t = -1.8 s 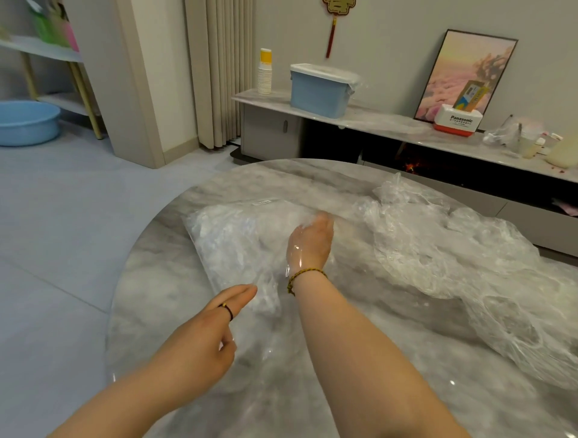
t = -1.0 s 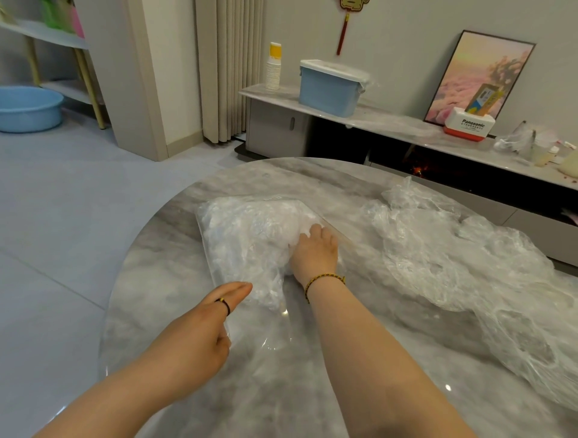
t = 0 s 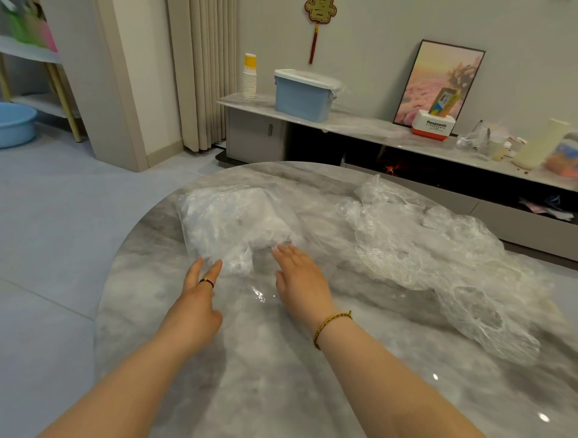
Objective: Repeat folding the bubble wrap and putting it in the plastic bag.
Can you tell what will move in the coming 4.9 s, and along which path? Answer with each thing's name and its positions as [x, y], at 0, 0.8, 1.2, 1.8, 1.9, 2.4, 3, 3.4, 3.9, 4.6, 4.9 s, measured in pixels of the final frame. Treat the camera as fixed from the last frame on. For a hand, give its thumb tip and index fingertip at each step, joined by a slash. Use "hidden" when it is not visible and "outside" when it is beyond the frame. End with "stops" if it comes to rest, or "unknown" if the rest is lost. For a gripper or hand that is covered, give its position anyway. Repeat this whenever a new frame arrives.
clear bubble wrap piece: [483, 319] [495, 325] [478, 328] [395, 398] [396, 396] [382, 393] [377, 400] [373, 399] [375, 393] [363, 397] [377, 414]
left hand: [209, 307]/[216, 254] [314, 401]/[303, 369] [309, 406]/[318, 329] outside outside [339, 373]/[320, 396] [378, 435]/[366, 398] [370, 423]/[340, 413] [334, 421]/[347, 416] [329, 346]/[317, 317] [380, 408]/[359, 395]
right hand: [280, 264]/[273, 238] [466, 340]/[482, 321] [474, 341]/[463, 339] outside outside/[378, 424] [411, 398]/[423, 429] [398, 396]/[397, 379] outside/[356, 425] [413, 401]/[386, 374] [409, 390]/[410, 393] [397, 384]/[401, 382]

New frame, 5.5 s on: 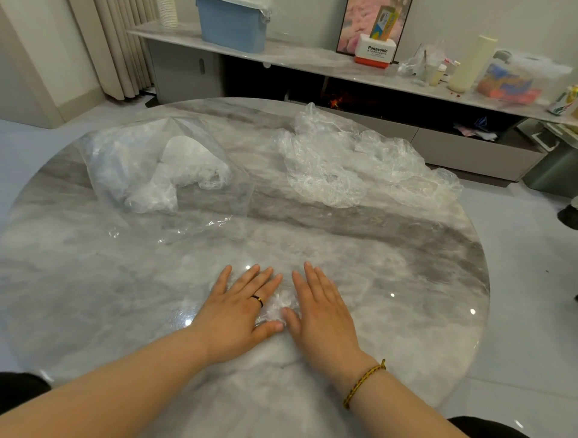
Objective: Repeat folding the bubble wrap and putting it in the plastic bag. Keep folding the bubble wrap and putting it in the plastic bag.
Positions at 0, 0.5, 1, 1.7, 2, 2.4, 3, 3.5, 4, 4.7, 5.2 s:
clear bubble wrap piece: [277, 304] [277, 305] [296, 310] [284, 268] [291, 244] [276, 294] [276, 287] [282, 299] [274, 303] [281, 300] [278, 280]
left hand: [285, 330]/[276, 263] [280, 331]/[284, 261] [286, 301]/[275, 271] [284, 268]/[273, 272] [282, 248]/[280, 239] [272, 311]/[287, 308] [261, 288]/[246, 277] [277, 325]/[269, 282] [278, 315]/[255, 315] [274, 325]/[283, 275] [279, 285]/[268, 298]
right hand: [281, 307]/[293, 280] [272, 308]/[289, 263] [329, 280]/[337, 270] [279, 292]/[280, 296] [288, 264]/[296, 265] [274, 314]/[275, 296] [285, 296]/[302, 303] [288, 297]/[297, 246] [283, 320]/[277, 316] [295, 317]/[279, 280] [279, 282]/[284, 276]

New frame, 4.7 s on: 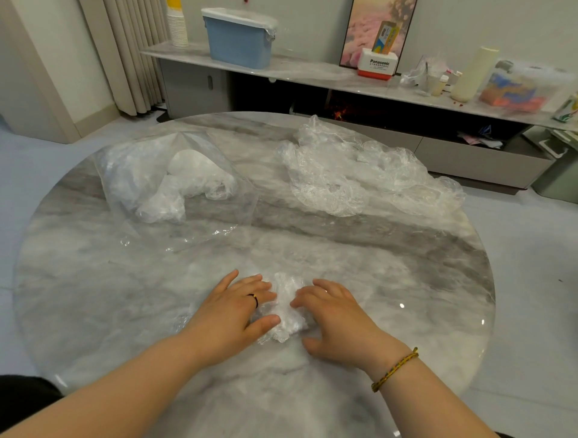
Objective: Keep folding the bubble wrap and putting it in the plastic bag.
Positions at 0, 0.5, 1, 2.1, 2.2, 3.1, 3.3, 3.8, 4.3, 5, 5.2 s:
clear plastic bag: [172, 188] [172, 188] [172, 188] [143, 183] [143, 182] [161, 181] [165, 183] [172, 184] stops
clear bubble wrap piece: [283, 307] [280, 287] [278, 289] [154, 178] [153, 175] [171, 174] [167, 173] [161, 182] stops
left hand: [275, 330]/[286, 282] [281, 292]/[270, 304] [200, 226]/[204, 226] [92, 222]/[92, 160] [95, 220]/[93, 158] [107, 219]/[107, 163] [136, 216]/[116, 170] [140, 225]/[130, 192] [123, 215]/[112, 181] [132, 222]/[114, 185] [133, 219]/[121, 185]
right hand: [297, 324]/[282, 287] [281, 289]/[285, 283] [282, 280]/[280, 284] [146, 171]/[160, 164] [149, 167]/[155, 165] [174, 187]/[167, 175] [164, 185]/[163, 165] [174, 198]/[165, 175] [151, 191]/[160, 189] [138, 210]/[152, 187] [145, 210]/[155, 177]

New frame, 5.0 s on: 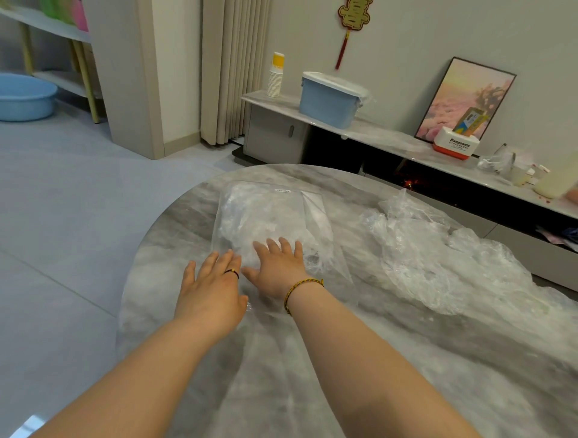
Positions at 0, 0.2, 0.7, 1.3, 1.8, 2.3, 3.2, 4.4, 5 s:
clear bubble wrap piece: hidden hidden [455, 296] [428, 282] [449, 289] outside [394, 423] [391, 437] [387, 417]
left hand: [246, 281]/[236, 238] [250, 280]/[244, 240] [316, 329]/[330, 307] [341, 398]/[330, 378] [350, 404]/[343, 379] outside [319, 405]/[319, 414] outside/[360, 417] outside/[322, 435]
right hand: [244, 264]/[256, 239] [256, 268]/[268, 233] [382, 298]/[361, 294] [436, 307]/[440, 291] [464, 303]/[459, 299] outside [423, 423]/outside outside [424, 437]/[388, 395]

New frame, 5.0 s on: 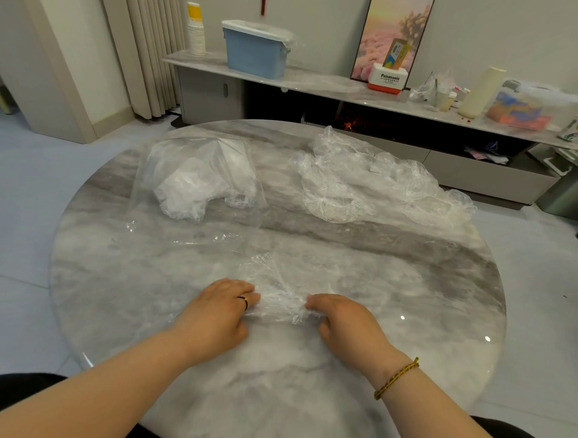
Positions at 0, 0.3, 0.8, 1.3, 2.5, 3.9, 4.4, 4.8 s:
clear bubble wrap piece: [278, 291] [283, 289] [280, 306] [287, 323] [286, 335] [291, 271] [283, 321] [281, 307]
left hand: [240, 328]/[249, 326] [244, 302]/[244, 310] [240, 284]/[242, 287] [282, 307]/[274, 286] [290, 318]/[271, 284] [289, 275]/[286, 273] [267, 338]/[263, 338] [274, 314]/[267, 329]
right hand: [322, 306]/[298, 286] [327, 301]/[313, 299] [322, 296]/[321, 289] [310, 299]/[311, 284] [307, 299]/[319, 273] [291, 296]/[301, 298] [287, 341]/[283, 342] [284, 319]/[296, 338]

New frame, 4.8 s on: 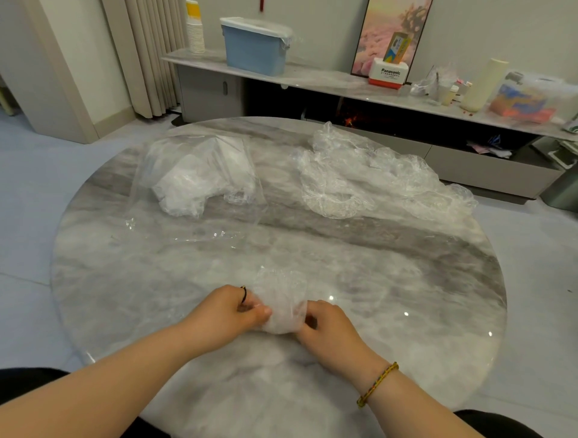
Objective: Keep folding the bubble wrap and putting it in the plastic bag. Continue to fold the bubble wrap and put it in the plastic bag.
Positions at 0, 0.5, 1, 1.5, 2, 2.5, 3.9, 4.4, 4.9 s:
clear plastic bag: [198, 185] [198, 185] [198, 185] [198, 185] [198, 185] [198, 185] [198, 185] [192, 180] [185, 174]
clear bubble wrap piece: [279, 303] [273, 305] [279, 311] [271, 317] [270, 317] [267, 317] [273, 287] [208, 241] [169, 161]
left hand: [272, 309]/[265, 323] [265, 288]/[250, 305] [298, 332]/[286, 280] [288, 325]/[280, 284] [280, 317]/[258, 316] [273, 361]/[273, 275] [187, 214]/[184, 209] [133, 221]/[128, 188] [124, 207]/[132, 150]
right hand: [283, 314]/[293, 332] [287, 289]/[302, 313] [293, 284]/[294, 307] [275, 291]/[283, 312] [281, 311]/[271, 276] [271, 312]/[269, 286] [281, 277]/[281, 282] [215, 240]/[210, 240] [157, 163]/[159, 161]

